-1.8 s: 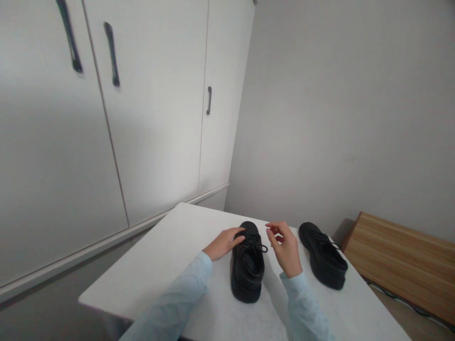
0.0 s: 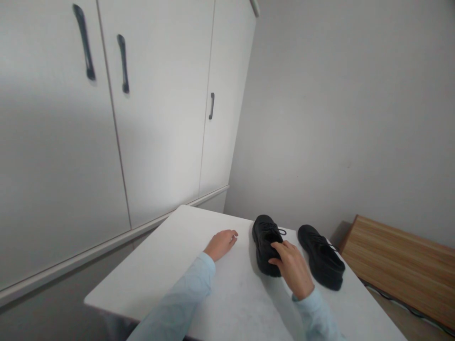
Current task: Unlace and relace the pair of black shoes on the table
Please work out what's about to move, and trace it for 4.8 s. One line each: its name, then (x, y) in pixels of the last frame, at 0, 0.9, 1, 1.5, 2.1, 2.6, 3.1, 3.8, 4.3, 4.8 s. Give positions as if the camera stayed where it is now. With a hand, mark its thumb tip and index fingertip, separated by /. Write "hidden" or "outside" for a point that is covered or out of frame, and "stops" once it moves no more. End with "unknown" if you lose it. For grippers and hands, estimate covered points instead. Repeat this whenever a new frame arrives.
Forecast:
black leather shoe: (267, 245) (292, 241) (292, 241) (291, 240) (291, 240) (291, 240) (292, 242) (279, 239) (257, 253) (249, 260)
black shoelace: (272, 228) (292, 227) (292, 228) (292, 228) (292, 228) (292, 228) (292, 228) (282, 226) (263, 236) (254, 243)
left hand: (236, 238)/(239, 237) (235, 238)/(237, 239) (235, 238)/(237, 239) (235, 239)/(237, 240) (236, 240)/(238, 243) (237, 240)/(238, 244) (237, 240)/(238, 244) (235, 237)/(237, 239) (234, 233)/(236, 232) (241, 232)/(245, 228)
right hand: (275, 255)/(270, 249) (297, 250)/(297, 241) (295, 250)/(296, 240) (285, 245)/(281, 241) (252, 273)/(250, 274) (285, 244)/(284, 237) (293, 246)/(294, 241) (280, 245)/(279, 245) (259, 266)/(258, 269) (247, 276)/(246, 279)

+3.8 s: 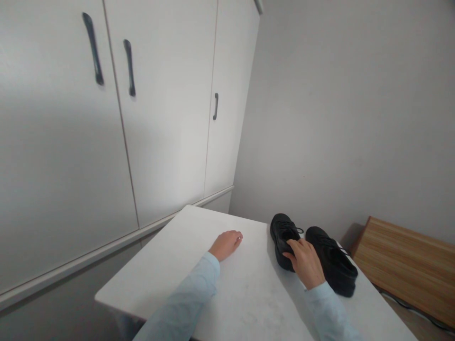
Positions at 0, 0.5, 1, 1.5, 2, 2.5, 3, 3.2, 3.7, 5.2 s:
black leather shoe: (286, 242) (264, 256) (255, 262) (253, 265) stops
black shoelace: (289, 227) (269, 238) (260, 245) (260, 249) (260, 245) (257, 243) (256, 243) (252, 241) (247, 236) (266, 246)
left hand: (241, 238)/(242, 240) (239, 234)/(241, 233) (247, 233)/(251, 229) (253, 240)/(259, 235) (254, 242)/(259, 240) (253, 241)/(256, 240) (251, 237)/(251, 241) (245, 229)/(245, 233) (229, 215)/(230, 219) (255, 243)/(257, 245)
right hand: (288, 248)/(286, 247) (266, 269)/(264, 272) (253, 279)/(252, 282) (250, 284)/(247, 279) (264, 241)/(264, 244) (260, 244)/(259, 246) (266, 241)/(258, 245) (266, 241)/(259, 247) (267, 241)/(259, 248) (276, 245)/(277, 253)

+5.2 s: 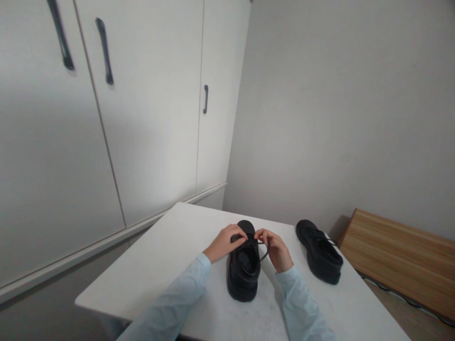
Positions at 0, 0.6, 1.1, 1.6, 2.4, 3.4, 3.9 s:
left hand: (246, 238)/(248, 240) (245, 241)/(247, 240) (245, 241)/(247, 240) (245, 241)/(247, 240) (245, 241)/(247, 240) (245, 241)/(247, 239) (249, 247)/(250, 241)
right hand: (266, 239)/(267, 247) (252, 244)/(248, 242) (253, 247)/(246, 247) (253, 247)/(248, 247) (253, 246)/(250, 240) (254, 237)/(255, 238) (261, 232)/(262, 233)

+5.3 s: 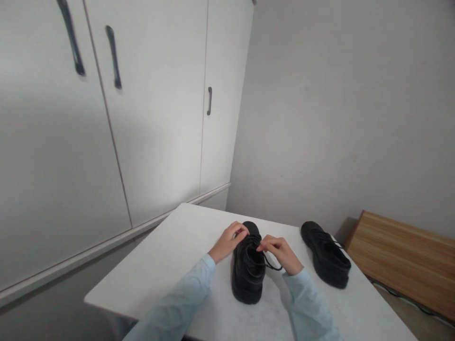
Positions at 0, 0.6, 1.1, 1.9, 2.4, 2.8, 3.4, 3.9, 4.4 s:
black shoelace: (259, 249) (259, 246) (258, 244) (257, 243) (257, 241) (258, 241) (260, 239) stops
left hand: (248, 232)/(249, 236) (252, 241)/(255, 236) stops
right hand: (261, 241)/(258, 251) (257, 240)/(259, 242) (255, 239)/(258, 243) (255, 239)/(257, 241) (256, 235)/(259, 240) (259, 238)/(262, 232) (260, 238)/(264, 233) (266, 235)/(263, 235) (270, 231)/(269, 236)

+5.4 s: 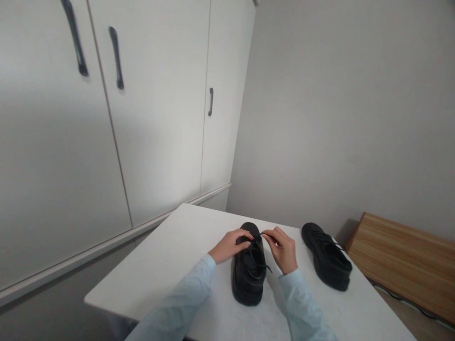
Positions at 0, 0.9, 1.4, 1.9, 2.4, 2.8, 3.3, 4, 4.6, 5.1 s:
black shoelace: (259, 239) (255, 243) (254, 242) (253, 242) (251, 241) (251, 242) (247, 240) (243, 236) (249, 240) (255, 242)
left hand: (252, 244)/(254, 239) (253, 244)/(250, 243) (251, 239)/(249, 240) (251, 237)/(250, 238) (248, 235)/(242, 232) (248, 236)/(244, 233) (243, 241)/(245, 236) (235, 225)/(236, 225) (242, 228)/(244, 232) (248, 238)/(251, 238)
right hand: (264, 235)/(261, 236) (257, 256)/(254, 235) (256, 254)/(253, 234) (255, 255)/(253, 236) (255, 256)/(253, 236) (256, 256)/(254, 236) (257, 256)/(254, 236) (257, 256)/(255, 236) (261, 239)/(258, 240) (258, 240)/(260, 243)

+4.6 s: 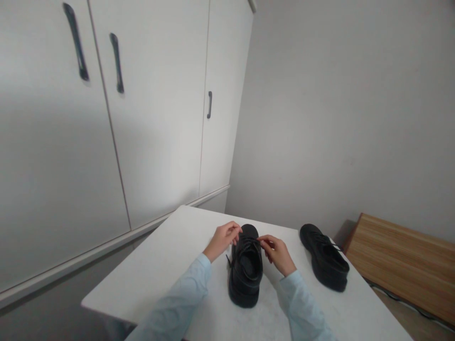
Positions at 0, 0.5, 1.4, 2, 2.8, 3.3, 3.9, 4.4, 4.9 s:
black shoelace: (247, 242) (253, 243) (258, 242) (262, 239) (263, 236) (267, 233) (264, 254) (253, 246) (250, 243)
left hand: (240, 229)/(242, 233) (245, 239)/(249, 239) (247, 242)/(249, 239) (246, 241)/(249, 239) (246, 241)/(249, 239) (246, 242)/(249, 240) (246, 241)/(247, 239) (246, 241)/(244, 240) (245, 237)/(244, 238)
right hand: (259, 240)/(256, 241) (255, 241)/(258, 244) (259, 237)/(262, 232) (273, 233)/(275, 229) (276, 234)/(276, 224) (287, 230)/(288, 221) (281, 233)/(279, 225) (252, 258)/(253, 234) (251, 254)/(252, 234)

